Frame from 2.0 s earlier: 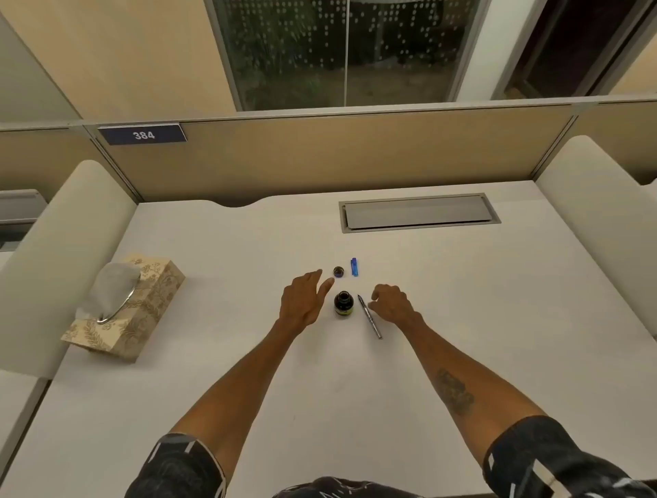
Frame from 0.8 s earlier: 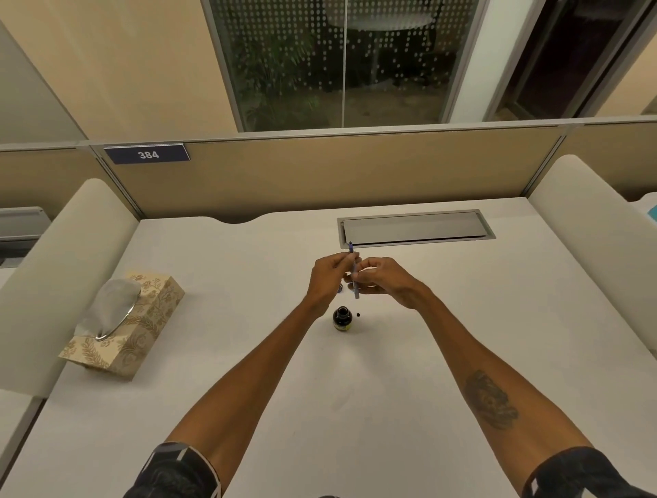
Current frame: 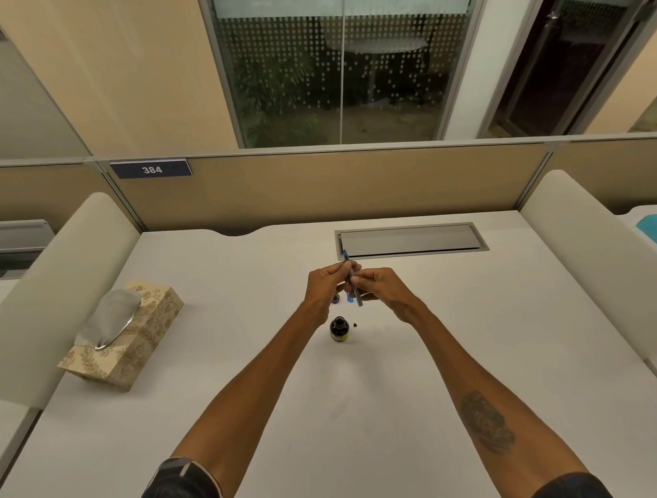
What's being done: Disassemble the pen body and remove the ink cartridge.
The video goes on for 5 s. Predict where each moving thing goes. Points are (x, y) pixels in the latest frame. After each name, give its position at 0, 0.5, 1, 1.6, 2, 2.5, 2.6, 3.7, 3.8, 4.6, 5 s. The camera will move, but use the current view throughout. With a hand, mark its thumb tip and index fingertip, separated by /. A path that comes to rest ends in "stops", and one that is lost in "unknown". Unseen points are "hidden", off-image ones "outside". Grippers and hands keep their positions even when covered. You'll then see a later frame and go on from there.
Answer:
pen nib section with red-tipped ink converter: (347, 260) (361, 241) (362, 228) (353, 224) (349, 223) (344, 230) (344, 230) (331, 235) (330, 235) (319, 240) (322, 244)
blue-grey pen barrel: (356, 291) (360, 274) (365, 263) (366, 261) (363, 260) (352, 267) (352, 268) (341, 276) (339, 275) (338, 300) (353, 277)
left hand: (349, 265)/(356, 269) (361, 248)/(364, 246) (362, 235)/(365, 235) (351, 232)/(361, 229) (348, 232)/(359, 229) (341, 238)/(354, 236) (342, 238)/(355, 236) (326, 244)/(342, 241) (326, 242)/(342, 241) (310, 232)/(324, 227) (312, 242)/(325, 235)
right hand: (354, 277)/(347, 282) (362, 259)/(351, 261) (357, 252)/(359, 252) (365, 238)/(348, 244) (359, 241)/(348, 242) (357, 247)/(337, 252) (355, 250)/(337, 254) (341, 255)/(325, 258) (339, 257)/(324, 260) (341, 283)/(325, 284) (337, 272)/(332, 265)

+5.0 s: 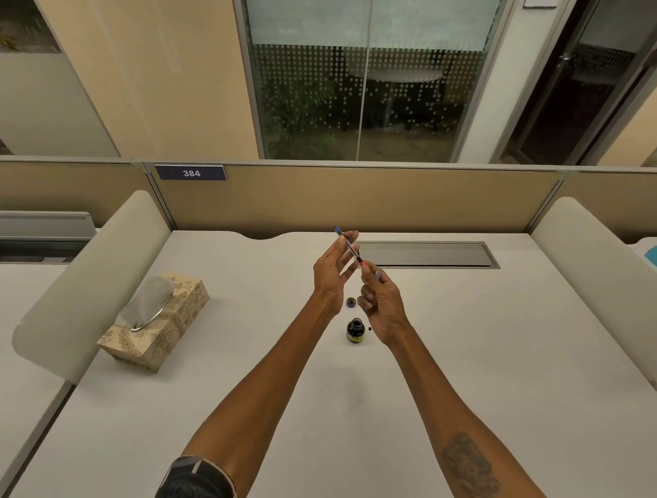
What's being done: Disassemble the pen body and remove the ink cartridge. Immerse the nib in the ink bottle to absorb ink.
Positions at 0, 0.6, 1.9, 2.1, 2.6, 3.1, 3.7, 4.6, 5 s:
pen nib section with red-tipped ink converter: (350, 245) (357, 270) (366, 311) (363, 313) stops
blue-grey pen barrel: (377, 276) (392, 291) (389, 303) (384, 304) (379, 306) (381, 307) (379, 307) stops
left hand: (343, 242)/(355, 236) (346, 280)/(347, 271) (344, 324)/(348, 309) (351, 326)/(351, 312) (360, 321)/(356, 312) (359, 320)/(356, 315) stops
right hand: (364, 270)/(359, 264) (381, 278)/(378, 273) (376, 299)/(376, 297) (370, 301)/(371, 300) (365, 303)/(367, 303) (366, 303)/(369, 303) (368, 303)/(368, 302) (364, 302)/(371, 309) (364, 303)/(370, 311)

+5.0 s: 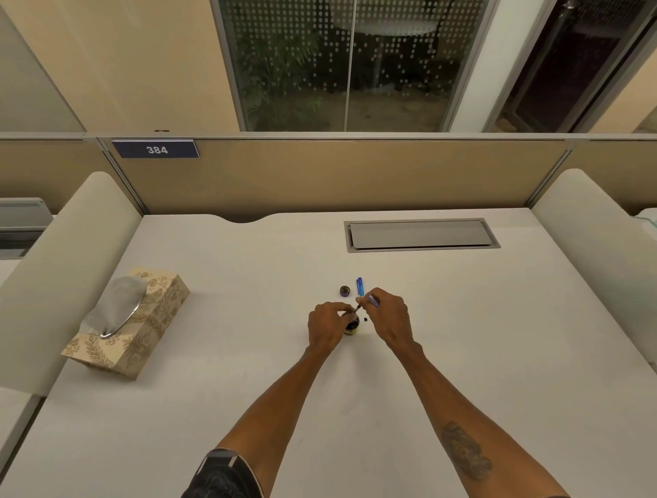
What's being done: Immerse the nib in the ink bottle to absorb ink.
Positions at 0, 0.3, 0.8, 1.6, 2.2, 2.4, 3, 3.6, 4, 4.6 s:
right hand: (361, 297)/(367, 305) (363, 295)/(363, 297) (360, 296)/(363, 302) (359, 295)/(359, 291) (356, 291)/(365, 302) (356, 293)/(361, 293) (362, 294)/(360, 295) (355, 295)/(363, 299) stops

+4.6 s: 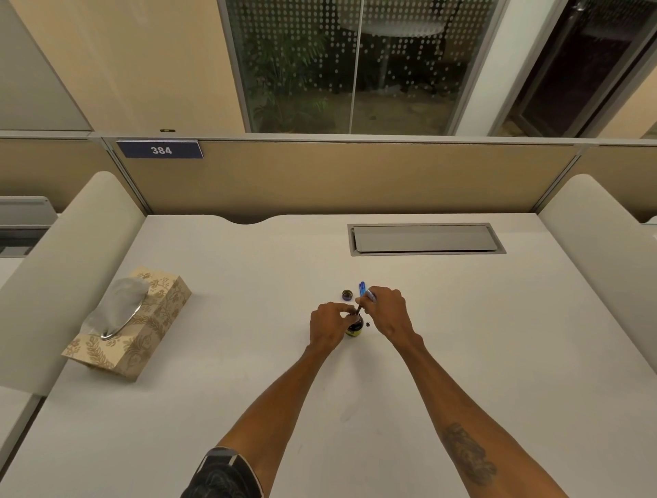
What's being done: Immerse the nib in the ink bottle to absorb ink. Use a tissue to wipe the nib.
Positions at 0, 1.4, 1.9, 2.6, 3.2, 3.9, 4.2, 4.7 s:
pen nib section with red-tipped ink converter: (358, 310) (371, 306) (374, 308) (377, 309) (358, 280) (329, 266) (307, 267) (240, 290)
blue-grey pen barrel: (370, 295) (395, 291) (402, 295) (409, 301) (399, 306) (365, 296) (351, 290) (299, 267)
left hand: (356, 313)/(353, 310) (330, 302)/(339, 306) (331, 304)/(339, 308) (330, 307)/(338, 310) (350, 291)/(354, 285) (330, 267)/(329, 259) (303, 264)/(304, 257) (235, 285)/(236, 278)
right hand: (360, 296)/(366, 308) (383, 291)/(382, 300) (392, 295)/(388, 299) (396, 299)/(393, 302) (383, 290)/(377, 292) (346, 281)/(339, 283) (331, 281)/(328, 284) (278, 265)/(276, 277)

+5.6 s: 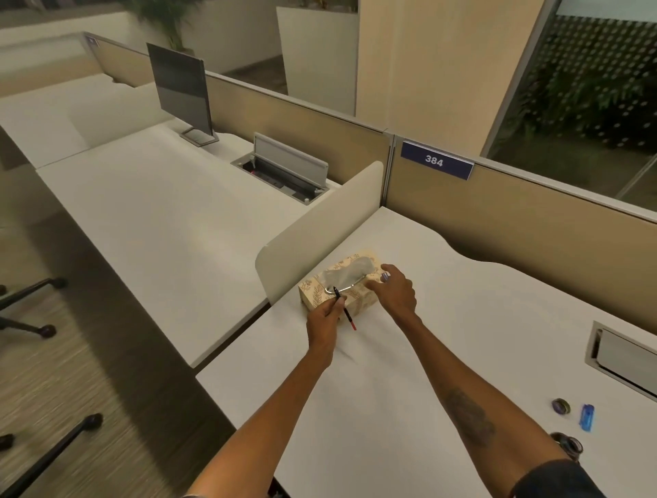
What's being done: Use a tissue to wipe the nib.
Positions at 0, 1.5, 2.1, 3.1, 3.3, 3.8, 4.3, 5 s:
pen nib section with red-tipped ink converter: (345, 309) (339, 309) (340, 309) (341, 309) (342, 311) (388, 294) (518, 339) outside
blue-grey pen barrel: (385, 276) hidden (363, 264) (388, 239) (405, 234) (473, 252) (627, 317) outside
white tissue: (348, 274) (335, 271) (345, 268) (354, 253) (368, 245) (425, 259) (548, 316) outside
left hand: (344, 301)/(344, 297) (337, 301)/(335, 297) (339, 301)/(334, 296) (341, 303)/(339, 298) (342, 302)/(340, 297) (390, 286)/(386, 274) (529, 332)/(527, 321) outside
right hand: (366, 282)/(380, 269) (330, 278)/(348, 272) (360, 262)/(357, 266) (383, 228)/(380, 237) (401, 224)/(397, 232) (462, 244)/(459, 240) (604, 301)/(587, 296) outside

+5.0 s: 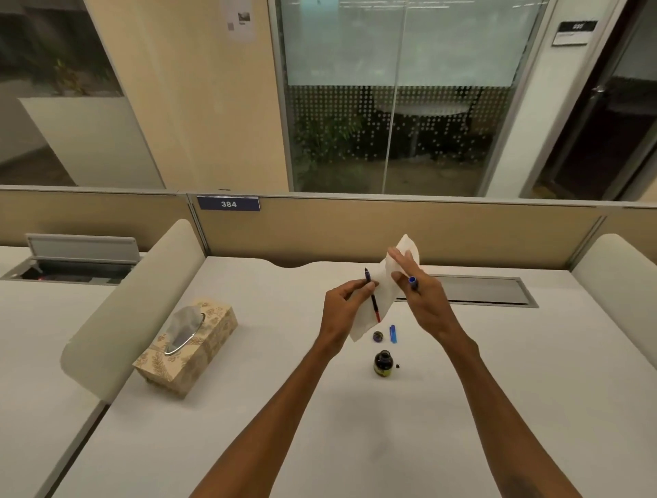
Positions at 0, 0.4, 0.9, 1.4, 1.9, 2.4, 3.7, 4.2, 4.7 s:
pen nib section with red-tipped ink converter: (373, 295) (382, 292) (392, 293) (396, 288) (412, 291) (415, 295) (417, 298) (414, 294) (411, 286)
blue-grey pen barrel: (413, 282) (412, 291) (442, 281) (453, 288) (455, 289) (457, 290) (462, 279) (462, 279) (473, 283)
white tissue: (384, 287) (376, 310) (409, 283) (413, 287) (408, 269) (408, 268) (416, 265) (418, 265) (432, 273)
left hand: (371, 285)/(372, 284) (380, 280)/(385, 280) (393, 282)/(393, 280) (398, 278)/(398, 278) (415, 280)/(416, 278) (417, 283)/(418, 278) (423, 280)/(427, 276) (425, 277)/(420, 273) (417, 274)/(411, 268)
right hand: (395, 277)/(398, 247) (392, 288)/(392, 270) (423, 276)/(423, 265) (424, 283)/(423, 283) (430, 273)/(429, 276) (433, 271)/(421, 271) (434, 267)/(423, 265) (432, 266)/(431, 262) (442, 271)/(444, 262)

